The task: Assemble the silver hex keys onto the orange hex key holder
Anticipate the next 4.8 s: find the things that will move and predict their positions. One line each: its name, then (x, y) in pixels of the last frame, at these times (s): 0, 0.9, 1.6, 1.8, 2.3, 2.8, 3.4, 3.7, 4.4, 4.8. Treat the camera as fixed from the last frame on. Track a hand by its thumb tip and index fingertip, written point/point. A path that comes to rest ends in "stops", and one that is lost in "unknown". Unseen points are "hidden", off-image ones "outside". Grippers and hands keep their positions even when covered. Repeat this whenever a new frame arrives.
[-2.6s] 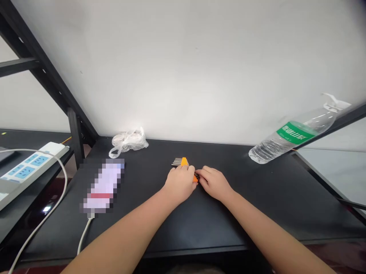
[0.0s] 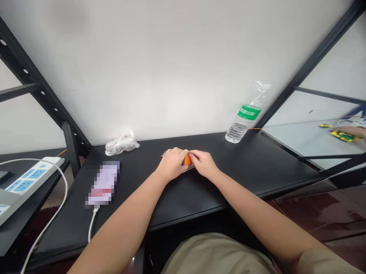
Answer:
orange hex key holder: (187, 159) (180, 156) (181, 154) (180, 153) (181, 153) (180, 153) stops
left hand: (188, 164)/(188, 158) (184, 161)/(181, 154) (185, 158)/(181, 150) (184, 158)/(181, 150) (184, 158)/(182, 149) (184, 157)/(182, 148) (185, 157)/(182, 147) (184, 157)/(182, 147) (182, 156)/(180, 144) (184, 156)/(180, 145)
right hand: (190, 155)/(186, 156) (196, 160)/(193, 160) (200, 160)/(197, 160) (200, 161)/(196, 161) (198, 165)/(196, 166) (202, 163)/(198, 165) (198, 167)/(195, 165) (196, 170)/(195, 166) (198, 171)/(195, 172) (196, 173)/(194, 174)

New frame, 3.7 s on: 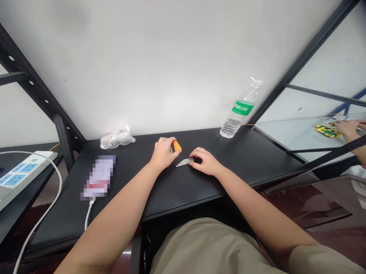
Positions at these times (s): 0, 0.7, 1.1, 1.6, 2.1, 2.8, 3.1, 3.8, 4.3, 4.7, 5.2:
largest silver hex key: (184, 164) (183, 163) (182, 166) (191, 147) (189, 148) (181, 152) (180, 153) (181, 153) (180, 152) stops
large silver hex key: (184, 162) (184, 162) (184, 162) (184, 162) (184, 162) (184, 162) (184, 162) (185, 149) (183, 150) (185, 149) (178, 149)
left hand: (180, 151)/(178, 141) (178, 149)/(176, 138) (179, 149)/(176, 139) (182, 150)/(178, 137) (188, 154)/(184, 139) (178, 154)/(178, 143) (176, 153)/(177, 141) (178, 154)/(178, 142) (180, 154)/(180, 144) (180, 154)/(178, 144) (174, 152)/(175, 141)
right hand: (191, 163)/(191, 159) (193, 164)/(190, 165) (191, 166)/(189, 167) (200, 150)/(196, 150) (189, 149)/(189, 146) (186, 155)/(185, 154) (191, 163)/(189, 163) (192, 150)/(189, 153) (182, 149)/(183, 147) (184, 149)/(187, 154) (192, 163)/(193, 165)

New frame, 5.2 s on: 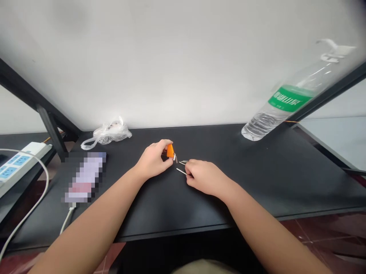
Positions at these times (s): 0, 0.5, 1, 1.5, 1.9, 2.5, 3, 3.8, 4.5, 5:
orange hex key holder: (170, 151) (172, 154) (173, 154) (176, 161) (173, 156) (171, 150) (174, 153) (173, 158) stops
medium silver hex key: (182, 172) (182, 155) (183, 154) (182, 161) (180, 159) (177, 153) hidden hidden hidden hidden
medium silver hex key: (183, 163) (183, 163) (183, 163) (183, 163) (183, 163) (184, 168) (182, 152) (177, 157) stops
left hand: (171, 158)/(173, 145) (173, 160)/(175, 148) (173, 160)/(174, 147) (178, 164)/(179, 157) (173, 162)/(176, 151) (171, 155)/(174, 144) (173, 158)/(177, 146) (174, 161)/(176, 151) (172, 160)/(176, 148) (173, 162)/(179, 150)
right hand: (192, 175)/(193, 178) (192, 158)/(188, 160) (192, 157)/(189, 161) (179, 161)/(181, 161) (182, 160)/(184, 163) (196, 170)/(196, 173) (190, 157)/(189, 161) (177, 156)/(178, 159) (193, 166)/(193, 169) (194, 164)/(194, 169)

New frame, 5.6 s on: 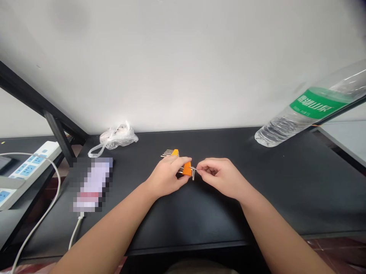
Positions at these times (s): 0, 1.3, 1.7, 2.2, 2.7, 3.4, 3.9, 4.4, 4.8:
right hand: (202, 172)/(200, 177) (194, 166)/(197, 172) (196, 170)/(193, 172) (194, 170)/(196, 163) (198, 185)/(193, 182) (209, 173)/(210, 178) (210, 173)/(207, 174) (208, 176)/(205, 178) (206, 180)/(196, 175)

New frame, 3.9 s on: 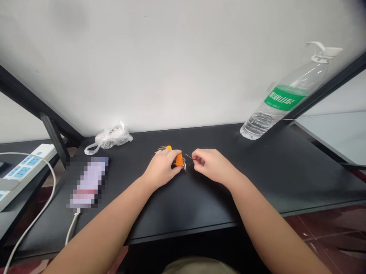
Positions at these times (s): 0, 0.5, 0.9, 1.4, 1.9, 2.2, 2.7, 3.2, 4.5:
right hand: (199, 163)/(196, 164) (197, 165)/(195, 167) (195, 168)/(186, 165) (195, 165)/(186, 160) (193, 164)/(187, 161) (193, 164)/(187, 161) (186, 156)/(191, 159) (197, 165)/(192, 162) (198, 165)/(197, 167)

